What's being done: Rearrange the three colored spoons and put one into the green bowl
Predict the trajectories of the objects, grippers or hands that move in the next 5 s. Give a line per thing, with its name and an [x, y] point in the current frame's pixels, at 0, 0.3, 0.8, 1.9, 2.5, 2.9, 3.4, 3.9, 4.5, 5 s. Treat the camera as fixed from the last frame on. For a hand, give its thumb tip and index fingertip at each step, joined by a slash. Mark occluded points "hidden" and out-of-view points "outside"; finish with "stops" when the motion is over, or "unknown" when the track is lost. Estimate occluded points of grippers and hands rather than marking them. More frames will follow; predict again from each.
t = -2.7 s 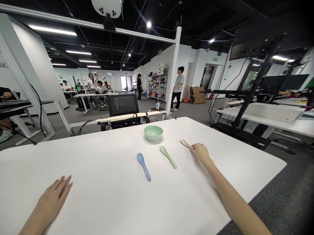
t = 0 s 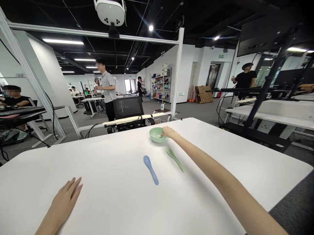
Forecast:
blue spoon: [151, 170] [151, 170] [151, 170] [151, 170] [151, 170] [151, 170] [151, 169] [167, 159] [174, 159] [174, 158]
green spoon: [176, 159] [176, 159] [176, 159] [176, 159] [176, 159] [154, 167] [145, 171] [151, 170] stops
beige spoon: [162, 136] [161, 135] [190, 145] [195, 149] stops
right hand: [162, 135]/[163, 134] [161, 135]/[163, 134] [190, 145]/[193, 151] [196, 149]/[195, 151] [175, 156]/[176, 154] [152, 164]/[157, 162] [150, 163]/[151, 162] [168, 161]/[166, 156] [175, 162]/[174, 157] [175, 161]/[174, 157]

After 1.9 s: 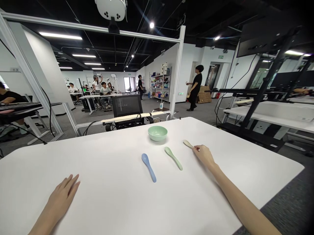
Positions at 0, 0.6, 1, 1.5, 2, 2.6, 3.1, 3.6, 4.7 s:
blue spoon: [149, 167] [149, 167] [149, 167] [149, 167] [165, 157] [172, 157] stops
green spoon: [174, 158] [174, 158] [152, 165] [143, 169] [149, 168] stops
left hand: [77, 184]/[77, 177] [90, 177]/[92, 169] [147, 164]/[147, 174] [145, 158]/[143, 173] [145, 160]/[147, 172] [147, 163]/[146, 167] [146, 166]/[147, 167] [145, 165]/[148, 169] [146, 162]/[148, 167]
right hand: [194, 148]/[192, 150] [173, 154]/[174, 152] [150, 162]/[155, 160] [148, 161]/[149, 160] [166, 159]/[164, 155] [172, 160]/[172, 155] stops

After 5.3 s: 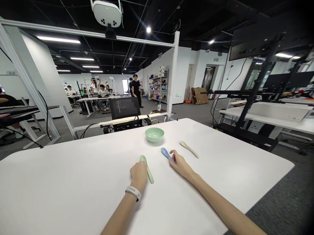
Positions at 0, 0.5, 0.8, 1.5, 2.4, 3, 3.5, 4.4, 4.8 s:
beige spoon: [189, 149] [189, 149] [189, 149] [189, 149] [189, 149] [189, 149] [175, 143] [155, 136] [157, 137]
left hand: [142, 163]/[144, 168] [142, 161]/[144, 169] [143, 162]/[144, 168] [102, 165]/[103, 172] [80, 185]/[80, 177] stops
right hand: [170, 159]/[169, 155] [170, 159]/[169, 155] [169, 159]/[169, 155] [170, 154]/[171, 153] [172, 152]/[168, 150] [176, 149]/[172, 147] unknown

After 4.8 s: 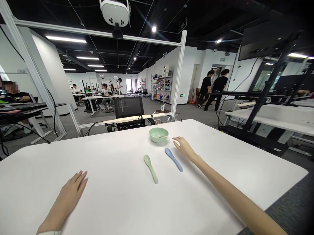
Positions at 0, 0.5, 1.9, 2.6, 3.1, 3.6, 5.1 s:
green spoon: [151, 168] [151, 168] [151, 168] [150, 165] [171, 149] [194, 152] [194, 150]
beige spoon: [161, 137] [161, 137] [154, 131] [139, 174] [149, 169] stops
left hand: [86, 180]/[86, 172] [85, 181]/[85, 173] [96, 173]/[98, 168] [141, 163]/[137, 178] [145, 162]/[146, 169] stops
right hand: [174, 142]/[171, 140] [176, 154]/[172, 151] [156, 132]/[153, 130] [146, 168]/[146, 159] [171, 152]/[167, 144] [193, 152]/[191, 154] [194, 151]/[191, 152]

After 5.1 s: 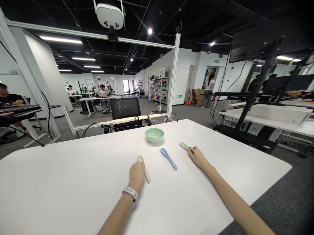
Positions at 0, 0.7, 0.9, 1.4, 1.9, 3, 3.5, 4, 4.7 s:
left hand: [141, 162]/[143, 169] [147, 167]/[143, 166] [147, 167]/[143, 167] [148, 170]/[143, 165] [141, 163]/[141, 169] [85, 179]/[85, 172] [83, 183]/[82, 176] stops
right hand: [189, 150]/[186, 151] [188, 150]/[187, 150] [188, 150]/[187, 150] [189, 150]/[187, 150] [189, 150]/[187, 150] [172, 149]/[168, 145] [171, 151]/[168, 148] [172, 150]/[168, 148] [145, 169]/[141, 166]

